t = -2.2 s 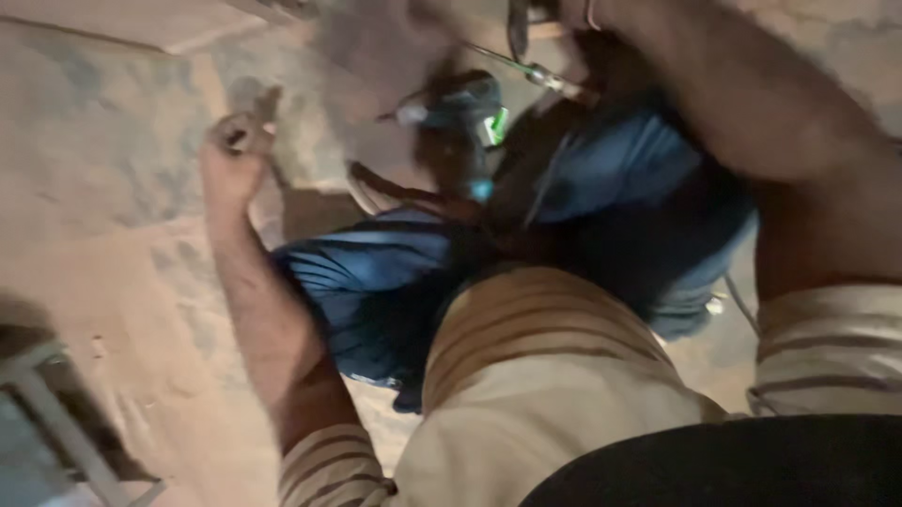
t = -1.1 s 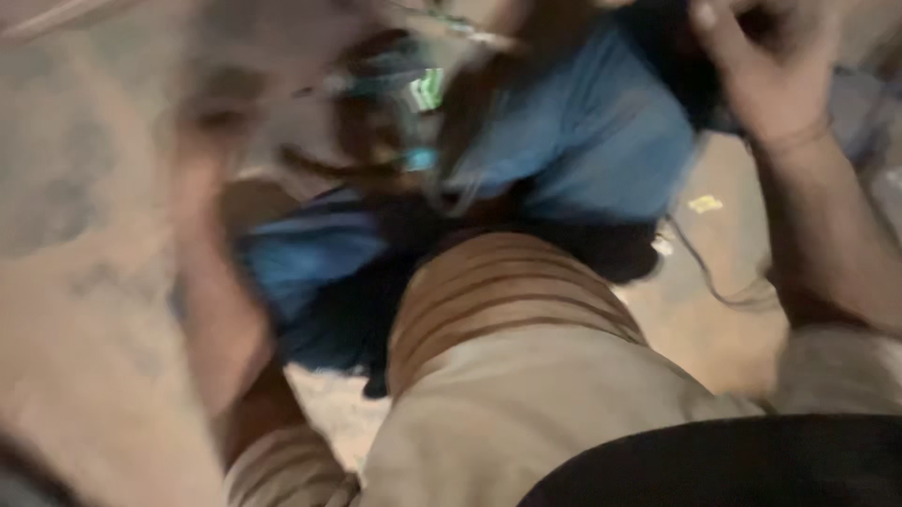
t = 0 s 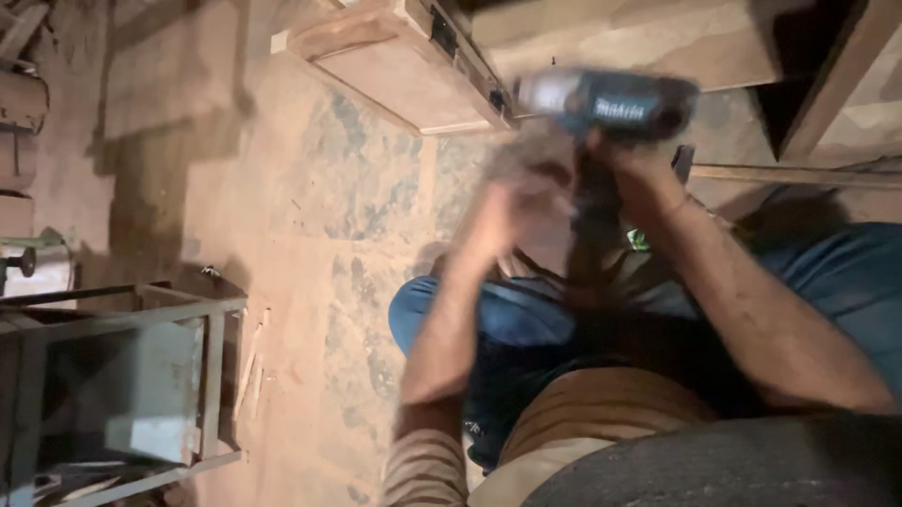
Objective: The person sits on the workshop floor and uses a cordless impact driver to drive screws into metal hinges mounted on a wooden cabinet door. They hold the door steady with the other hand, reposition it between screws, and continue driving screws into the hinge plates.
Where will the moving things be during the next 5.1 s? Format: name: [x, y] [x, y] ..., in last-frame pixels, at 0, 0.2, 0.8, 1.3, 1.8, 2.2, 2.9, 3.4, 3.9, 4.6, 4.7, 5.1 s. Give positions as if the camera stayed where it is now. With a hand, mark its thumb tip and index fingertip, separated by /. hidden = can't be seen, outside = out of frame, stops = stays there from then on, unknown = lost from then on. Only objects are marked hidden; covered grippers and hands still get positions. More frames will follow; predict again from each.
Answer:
teal Makita impact driver: [603, 115] [604, 36] [573, 32] [575, 30] [577, 24] [580, 23] [589, 45] [582, 53] [583, 53] [575, 61] [575, 62] [593, 71]
wooden cabinet door with black hinges: [397, 70] [399, 62] [430, 53] [432, 54] [432, 52] [432, 52] [431, 55] [433, 55] [432, 56] stops
left hand: [544, 203]/[546, 186] [391, 65]/[311, 37] [421, 19]/outside [428, 34]/outside [436, 44]/[318, 4] [437, 44]/[317, 2] [433, 45]/[317, 4] [433, 44]/[316, 6] [430, 44]/[313, 8] [420, 44]/[304, 6] stops
right hand: [589, 142]/[586, 127] [578, 58]/[572, 57] [554, 55]/[554, 50] [553, 57]/[551, 56] [558, 59]/[555, 63] [558, 59]/[554, 58] [567, 74]/[566, 77] [560, 87]/[560, 88] [565, 84]/[567, 88] [565, 78]/[566, 82] [566, 79]/[566, 82] [584, 86]/[578, 90]

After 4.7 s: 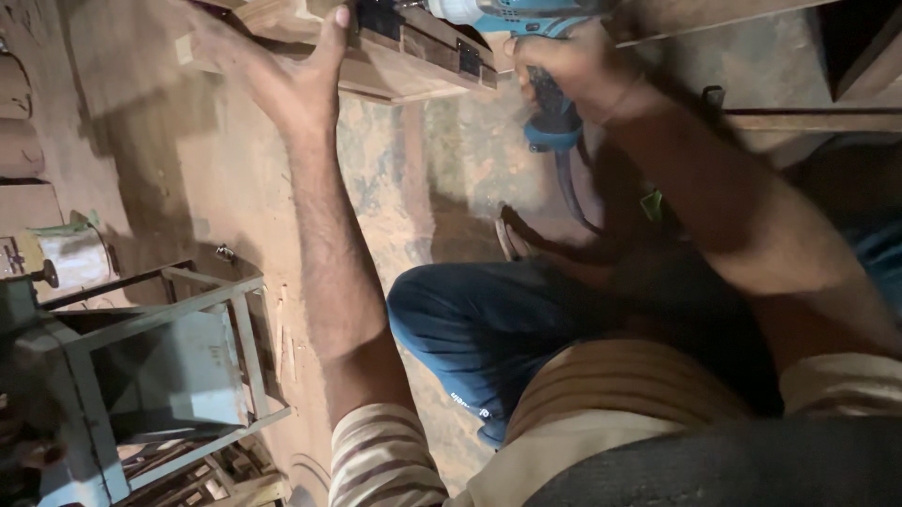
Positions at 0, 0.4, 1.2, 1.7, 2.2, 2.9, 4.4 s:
teal Makita impact driver: [530, 20] [557, 25] [577, 63] [574, 63] [572, 50] [574, 51] [586, 77]
left hand: [340, 22]/[188, 2] [339, 25]/[192, 10] [326, 34]/[172, 17] [325, 38]/[184, 25] [319, 39]/[176, 19] [322, 34]/[171, 16] [324, 33]/[171, 16]
right hand: [515, 52]/[516, 54] [542, 52]/[537, 57] [550, 93]/[550, 95] [550, 96]/[552, 95] [558, 83]/[561, 84] [555, 87]/[558, 86] [561, 106]/[559, 107]

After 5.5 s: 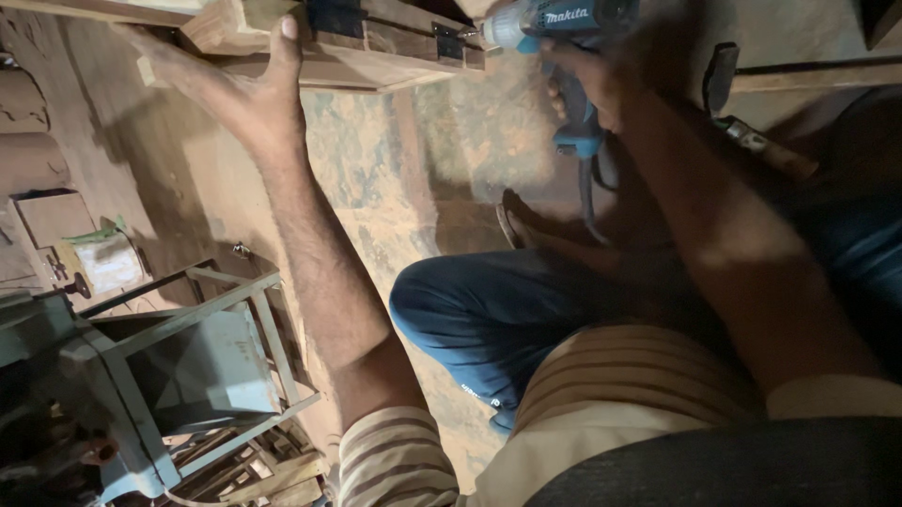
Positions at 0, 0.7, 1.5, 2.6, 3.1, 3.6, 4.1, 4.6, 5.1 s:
teal Makita impact driver: [562, 27] [560, 21] [575, 24] [559, 115] [572, 109] stops
wooden cabinet door with black hinges: [318, 49] [319, 49] [321, 47] [317, 61] [315, 65] [329, 54] [332, 57] [323, 66] [316, 70]
left hand: [285, 40]/[133, 45] [280, 39]/[126, 42] [298, 22]/[136, 27] [397, 65]/[457, 57] [390, 80]/[452, 66] [390, 73]/[453, 60] [392, 82]/[450, 72] [389, 84]/[449, 61] [394, 82]/[449, 62]
right hand: [540, 52]/[543, 61] [541, 56]/[548, 57] [551, 58]/[551, 62] [543, 109]/[551, 96] unknown

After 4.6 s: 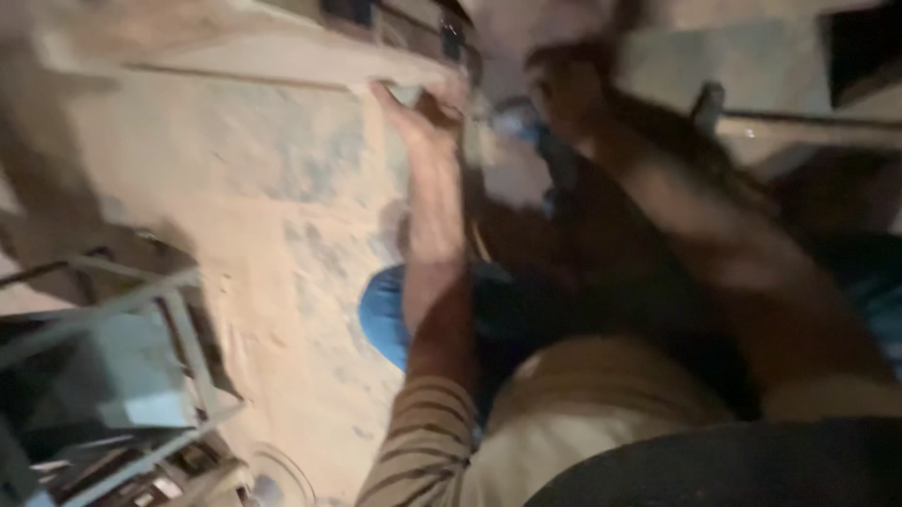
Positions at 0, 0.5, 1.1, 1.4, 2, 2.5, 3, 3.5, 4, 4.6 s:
wooden cabinet door with black hinges: [282, 42] [274, 47] [265, 54] [262, 59] [249, 68] [238, 76] [236, 82] [241, 74] [241, 74] [257, 63]
left hand: [362, 74]/[431, 58] [369, 74]/[432, 60] [348, 69]/[430, 54] [347, 75]/[429, 63] [351, 78]/[421, 70] [353, 77]/[415, 73] [349, 88]/[416, 78] [346, 94]/[412, 79] [346, 90]/[412, 72] [346, 86]/[419, 64]
right hand: [517, 83]/[522, 67] [449, 112]/[444, 98] [455, 124]/[455, 122] [460, 119]/[462, 119] [448, 77]/[447, 17] [450, 81]/[447, 25] [449, 76]/[442, 17] [447, 78]/[441, 18] [443, 82]/[442, 24] [508, 57]/[515, 48]

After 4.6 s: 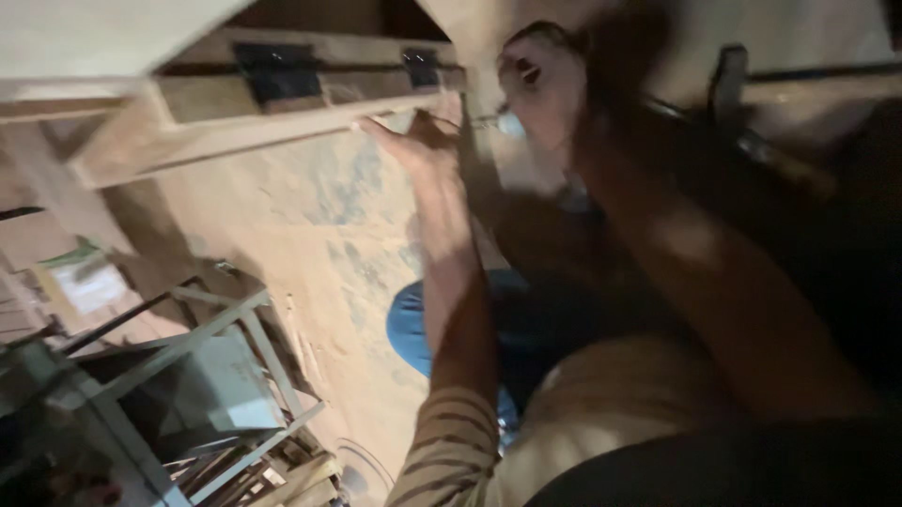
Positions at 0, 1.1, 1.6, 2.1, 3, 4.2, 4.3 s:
teal Makita impact driver: [564, 138] [555, 121] [613, 104] [609, 61] [509, 33] [497, 43] [495, 44]
wooden cabinet door with black hinges: [271, 115] [273, 101] [281, 101] [285, 86] [275, 103] stops
right hand: [501, 64]/[507, 53] [532, 135]/[529, 146] [605, 160]/[579, 146] [591, 116]/[571, 113] [487, 105]/[483, 94] [475, 113]/[474, 101] [476, 114]/[475, 102]

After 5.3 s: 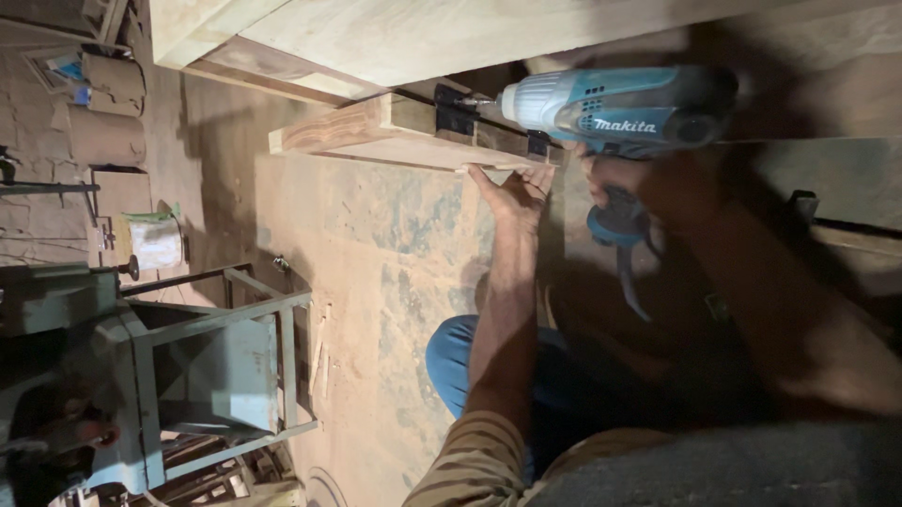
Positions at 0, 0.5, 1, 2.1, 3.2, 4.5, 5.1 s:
teal Makita impact driver: [620, 120] [613, 120] [609, 123] [632, 122] [629, 110] [619, 107] [620, 88]
wooden cabinet door with black hinges: [409, 137] [409, 136] [407, 136] [416, 127] [414, 130] [422, 124] [424, 122]
right hand: [586, 171]/[584, 157] [581, 174]/[581, 163] [586, 184]/[595, 180] [599, 108]/[592, 102] [603, 163]/[598, 155] [585, 157]/[581, 154] [596, 147]/[590, 140]

